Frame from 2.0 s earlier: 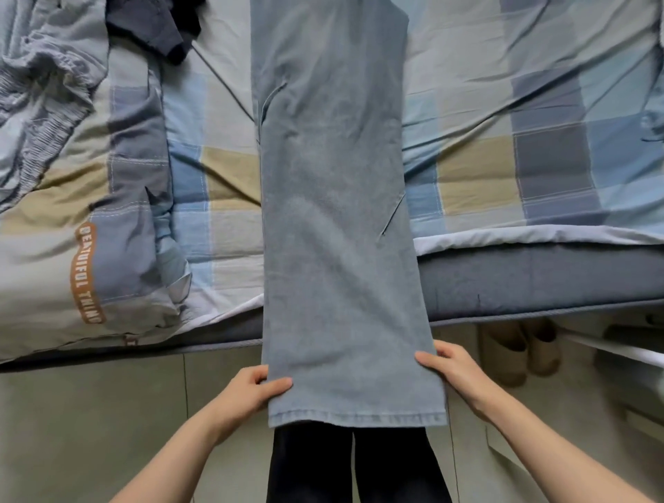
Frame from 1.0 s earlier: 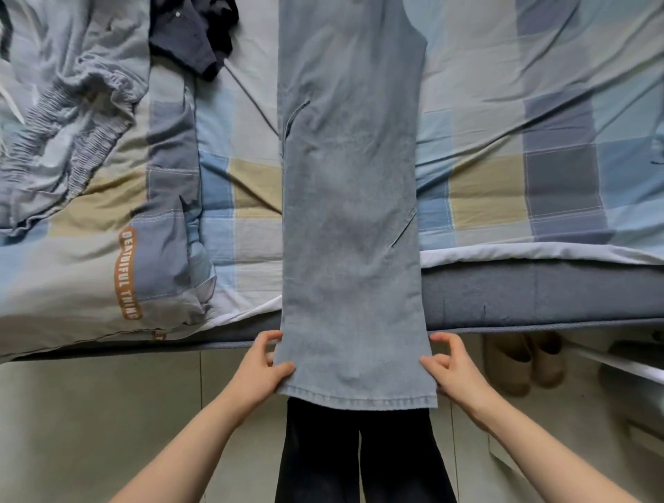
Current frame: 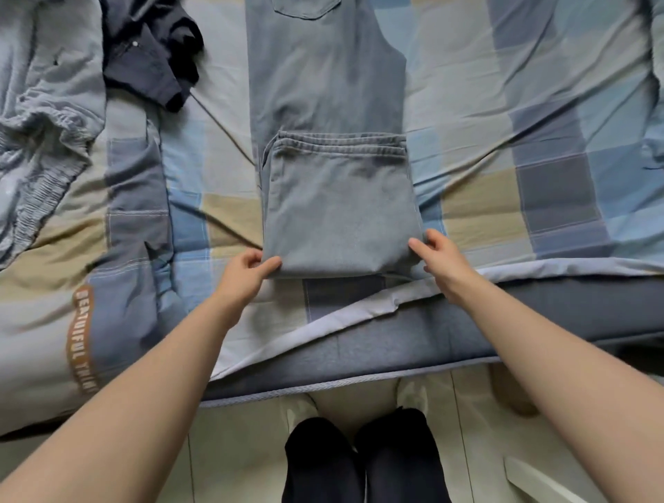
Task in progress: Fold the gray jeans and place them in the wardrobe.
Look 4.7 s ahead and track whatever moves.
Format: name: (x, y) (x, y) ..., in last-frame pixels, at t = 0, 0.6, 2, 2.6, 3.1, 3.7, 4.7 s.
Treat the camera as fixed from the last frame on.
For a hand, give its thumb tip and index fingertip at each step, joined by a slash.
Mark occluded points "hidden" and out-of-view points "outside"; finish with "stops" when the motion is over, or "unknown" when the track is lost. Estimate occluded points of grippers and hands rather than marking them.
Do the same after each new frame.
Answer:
gray jeans: (334, 140) (336, 196) (336, 190) (320, 155) (325, 156) (331, 189) (329, 181)
left hand: (278, 262)/(273, 267) (276, 376)/(260, 335) (245, 418)/(243, 411) (273, 215)/(265, 210) (280, 255)/(273, 254) (286, 303)/(272, 312) (361, 262)/(371, 258)
right hand: (411, 243)/(418, 252) (427, 326)/(439, 306) (462, 391)/(449, 381) (382, 189)/(384, 200) (390, 247)/(388, 247) (401, 310)/(399, 309) (410, 209)/(408, 207)

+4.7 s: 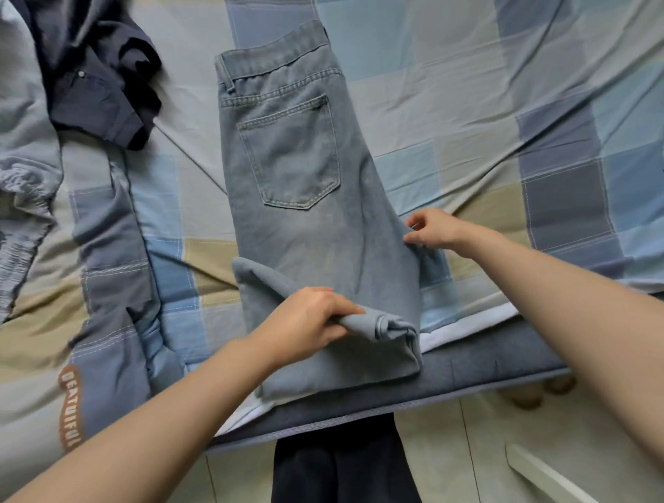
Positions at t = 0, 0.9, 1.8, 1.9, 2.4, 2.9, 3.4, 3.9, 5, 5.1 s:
gray jeans: (316, 228) (304, 218) (304, 219) (305, 221) (279, 180) (296, 190) (294, 193) (309, 246) hidden hidden
left hand: (355, 327)/(366, 319) (343, 236)/(339, 227) (254, 279)/(283, 264) (257, 284)/(285, 269) (225, 231)/(236, 237) (243, 246)/(247, 238) (249, 212)/(227, 200) (242, 245)/(222, 222) unknown
right hand: (406, 241)/(405, 239) (385, 201)/(363, 236) (374, 249)/(343, 247) (374, 254)/(345, 251) (373, 186)/(363, 201) (387, 215)/(388, 224) (357, 186)/(389, 162) (383, 234)/(407, 194) unknown

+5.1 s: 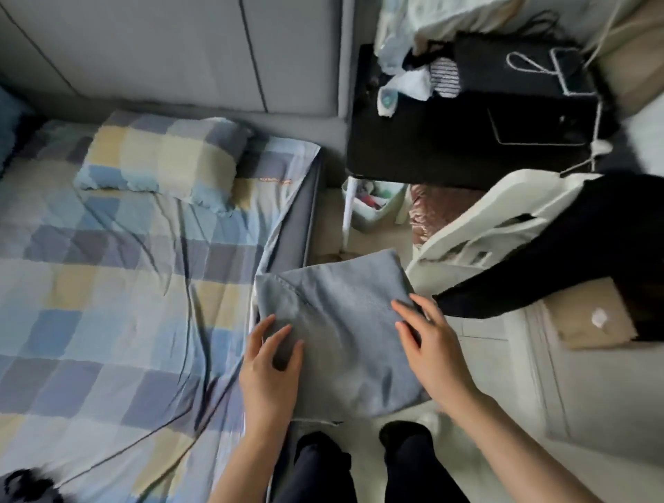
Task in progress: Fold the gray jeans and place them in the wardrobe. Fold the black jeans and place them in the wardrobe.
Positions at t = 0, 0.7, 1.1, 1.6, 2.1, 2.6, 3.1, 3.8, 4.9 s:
gray jeans: (342, 332) outside outside outside outside outside outside outside outside
black jeans: (581, 249) (581, 249) (581, 249) (581, 249) (581, 249) (581, 249) (581, 249) (581, 249) (582, 234)
left hand: (299, 345)/(292, 331) (661, 346)/outside outside outside outside outside outside outside (612, 179)/(582, 186)
right hand: (398, 328)/(392, 307) outside outside outside outside outside outside outside outside

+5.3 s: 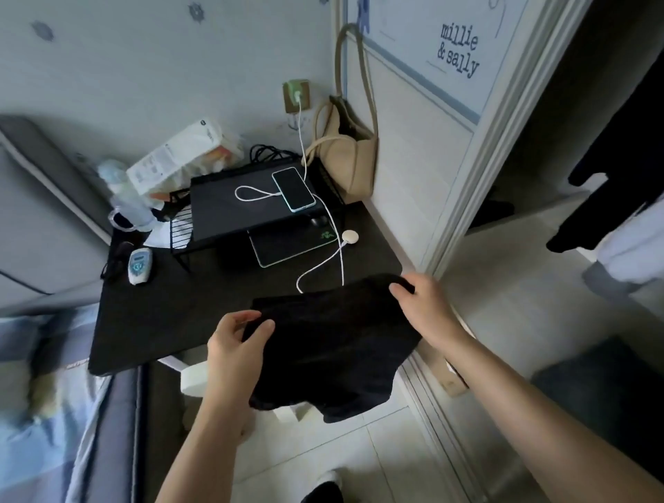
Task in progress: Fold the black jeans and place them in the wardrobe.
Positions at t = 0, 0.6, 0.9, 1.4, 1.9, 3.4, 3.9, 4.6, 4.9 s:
black jeans: (327, 347) (279, 424) outside outside outside outside outside outside outside
left hand: (267, 317)/(259, 311) (191, 490)/(199, 488) outside unknown
right hand: (392, 283)/(396, 300) (326, 371)/(312, 378) (205, 451)/(192, 447) unknown

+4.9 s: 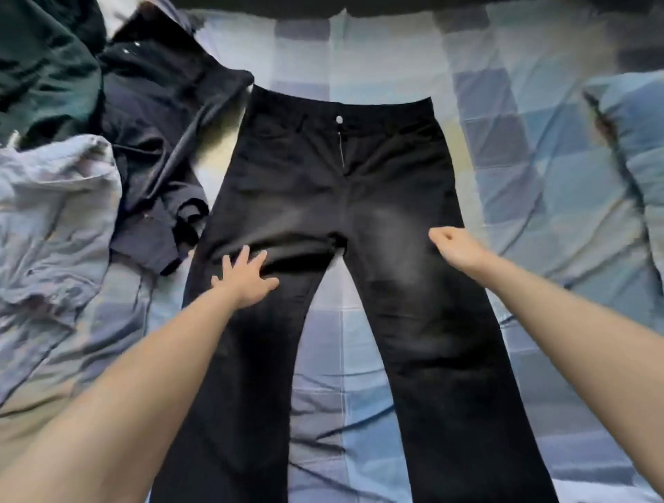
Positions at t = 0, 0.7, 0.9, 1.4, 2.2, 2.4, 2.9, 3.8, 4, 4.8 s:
black jeans: (342, 244) (337, 246) (333, 258) (330, 292) (349, 278) (364, 292) (352, 276) (280, 312) (283, 300) (279, 274)
left hand: (276, 278)/(262, 250) (189, 393)/(184, 395) (184, 415)/(183, 429) outside (389, 490)/(394, 445) (452, 455)/(438, 433) (440, 398)/(428, 397) (192, 422)/(204, 403) (227, 352)/(224, 339) (209, 257)/(204, 256)
right hand: (432, 231)/(432, 247) (280, 353)/(277, 357) (306, 368)/(300, 372) outside (520, 455)/(547, 432) (515, 483)/(502, 424) (483, 339)/(474, 339) (228, 267)/(232, 242) (266, 227)/(249, 210) (258, 148)/(247, 142)

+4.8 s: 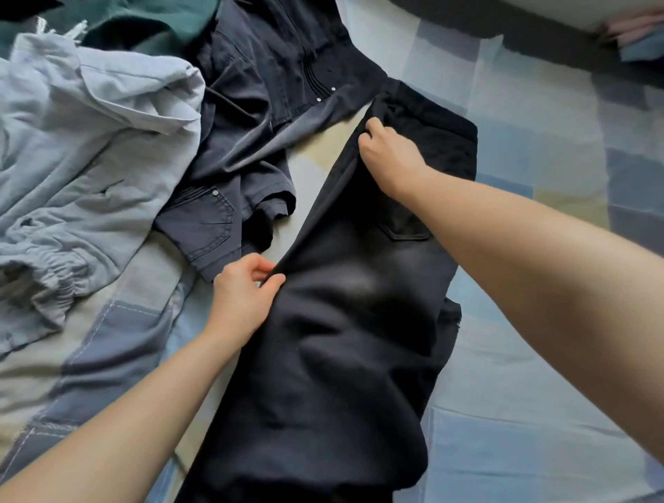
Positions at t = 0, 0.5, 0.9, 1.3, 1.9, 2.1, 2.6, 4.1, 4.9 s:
black jeans: (353, 322) (355, 316) (351, 330) (354, 355) (349, 400) (341, 437) outside outside outside
left hand: (279, 276)/(276, 273) (292, 307)/(285, 291) (291, 280)/(273, 302) (281, 285)/(275, 298) (252, 467)/(238, 458) outside outside outside outside
right hand: (388, 155)/(374, 143) (360, 164)/(340, 150) (459, 261)/(457, 277) (484, 317)/(480, 341) (419, 451)/(412, 498) outside outside outside outside

